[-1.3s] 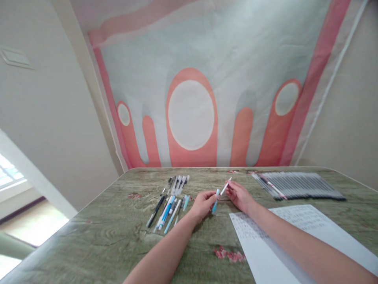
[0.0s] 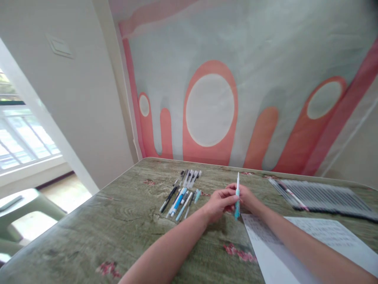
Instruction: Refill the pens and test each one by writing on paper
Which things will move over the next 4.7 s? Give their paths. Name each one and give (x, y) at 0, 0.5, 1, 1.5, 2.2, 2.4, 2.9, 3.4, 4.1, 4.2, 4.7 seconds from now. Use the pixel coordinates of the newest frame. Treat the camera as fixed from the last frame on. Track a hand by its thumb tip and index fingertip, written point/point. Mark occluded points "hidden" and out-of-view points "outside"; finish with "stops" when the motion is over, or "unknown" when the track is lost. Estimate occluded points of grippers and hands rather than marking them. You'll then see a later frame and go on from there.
turquoise pen: (237, 203) (241, 214) (241, 214) (233, 199) (231, 191) (231, 192) (233, 193) (236, 194) stops
white pen refill: (238, 181) (245, 190) (246, 191) (237, 179) (238, 186) (239, 186) (241, 190) hidden hidden hidden hidden
turquoise pen grip section: (197, 196) (197, 198) (199, 200) (221, 192) (250, 182) (251, 183) (249, 187) hidden hidden hidden hidden
left hand: (238, 198)/(241, 200) (241, 211)/(246, 208) (242, 212)/(245, 210) (235, 195)/(236, 196) (231, 195)/(230, 193) (232, 196)/(231, 193) (233, 198)/(232, 195) stops
right hand: (229, 192)/(227, 190) (200, 201)/(197, 196) (203, 202)/(202, 197) (229, 188)/(226, 185) (258, 184)/(257, 183) (259, 183)/(259, 181) (257, 186)/(254, 184) (248, 193)/(243, 190) (247, 193)/(240, 186) (247, 191)/(241, 189) (247, 189)/(242, 190)

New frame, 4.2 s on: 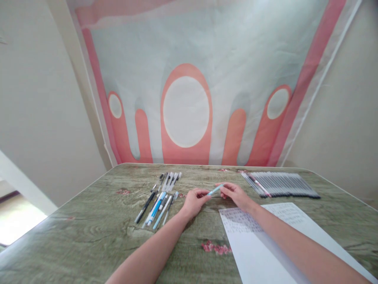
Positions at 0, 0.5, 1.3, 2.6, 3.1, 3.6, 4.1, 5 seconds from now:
turquoise pen: (213, 191) (213, 192) (213, 190) (213, 191) (213, 188) (215, 186) (217, 186) (220, 186)
left hand: (211, 198)/(211, 194) (211, 198)/(211, 195) (210, 196)/(210, 194) (211, 197)/(211, 195) (210, 193)/(207, 186) (204, 189)/(206, 195) (210, 193)/(209, 196) (210, 193)/(212, 193)
right hand: (222, 189)/(217, 187) (222, 187)/(218, 188) (223, 185)/(219, 182) (222, 185)/(221, 189) (228, 180)/(227, 186) (229, 180)/(228, 185) (227, 181)/(224, 182) (229, 180)/(228, 185)

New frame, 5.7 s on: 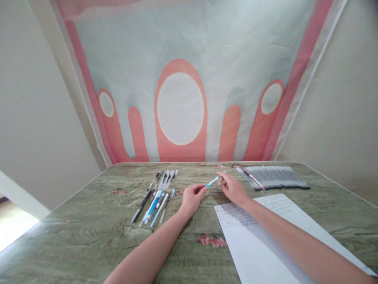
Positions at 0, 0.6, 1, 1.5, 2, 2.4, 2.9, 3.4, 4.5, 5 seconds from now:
turquoise pen: (214, 181) (259, 157) (290, 188) (307, 210) (305, 211) (305, 212) (306, 211) (306, 211) (216, 189) (216, 187)
left hand: (206, 188)/(207, 187) (230, 229)/(225, 199) (228, 222)/(225, 201) (229, 221)/(226, 202) (229, 222)/(226, 202) (228, 221)/(225, 202) (229, 222)/(226, 202) (229, 222)/(226, 202) (223, 206)/(223, 196) (223, 208)/(225, 197)
right hand: (221, 183)/(218, 173) (246, 156)/(243, 153) (269, 186)/(268, 188) (284, 211)/(288, 217) (284, 213)/(287, 217) (284, 213)/(287, 217) (284, 214)/(288, 218) (284, 214)/(289, 218) (210, 183)/(211, 182) (217, 181)/(211, 172)

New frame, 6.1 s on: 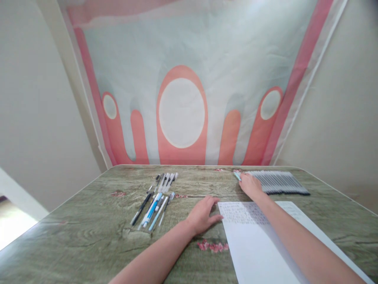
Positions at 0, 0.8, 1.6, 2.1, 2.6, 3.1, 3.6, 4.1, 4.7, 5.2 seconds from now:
turquoise pen: (239, 177) (241, 177) (241, 178) (240, 178) (244, 184) stops
pale blue and white pen: (158, 214) (158, 214) (158, 214) (158, 214) (158, 214) (158, 214) (160, 222) (163, 217) (162, 219) (159, 211)
left hand: (223, 219)/(220, 203) (223, 219)/(221, 204) (222, 219)/(221, 205) (173, 197)/(173, 194) (165, 207)/(167, 198) (165, 201)/(167, 196) (168, 210)/(170, 202) (171, 213)/(171, 209) (173, 210)/(172, 209) (168, 194)/(165, 194)
right hand: (242, 180)/(242, 179) (245, 180)/(246, 179) (242, 180)/(246, 180) (240, 178)/(243, 177) (201, 193)/(201, 191) (184, 205)/(184, 204) (185, 205)/(182, 203) (183, 205)/(175, 199) (184, 202)/(185, 201) (179, 201)/(177, 200)

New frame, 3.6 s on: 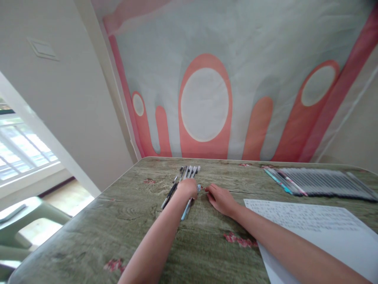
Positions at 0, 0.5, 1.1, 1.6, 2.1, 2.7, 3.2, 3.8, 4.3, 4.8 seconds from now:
pale blue and white pen: (187, 208) (189, 204) (188, 206) (185, 198) (184, 195) (229, 202) (229, 203) (227, 199) stops
thin dark pen refill: hidden hidden hidden hidden hidden (225, 182) (235, 186) (239, 178) stops
sheet of paper with handwriting: (313, 241) (313, 241) (313, 241) (313, 241) (313, 241) (312, 229) (319, 234) stops
left hand: (194, 199)/(194, 191) (196, 201)/(196, 197) (198, 199)/(197, 198) (193, 183)/(190, 184) (193, 177)/(191, 179) (228, 188)/(225, 190) (232, 190)/(233, 194) stops
right hand: (210, 195)/(207, 193) (208, 196)/(200, 188) (209, 193)/(209, 192) (204, 191)/(201, 190) (200, 189)/(198, 193) (235, 178)/(231, 177) (237, 174)/(235, 175) (245, 169)/(245, 170) stops

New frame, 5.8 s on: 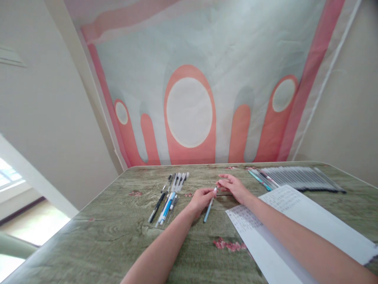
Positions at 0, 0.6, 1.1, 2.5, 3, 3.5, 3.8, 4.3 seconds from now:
left hand: (217, 191)/(218, 196) (216, 192)/(217, 198) (214, 191)/(216, 196) (214, 190)/(214, 192) (212, 186)/(212, 190) (215, 191)/(215, 193) stops
right hand: (221, 182)/(220, 177) (219, 185)/(216, 180) (218, 187)/(214, 180) (217, 184)/(211, 184) (218, 184)/(214, 184) (217, 185)/(215, 188) stops

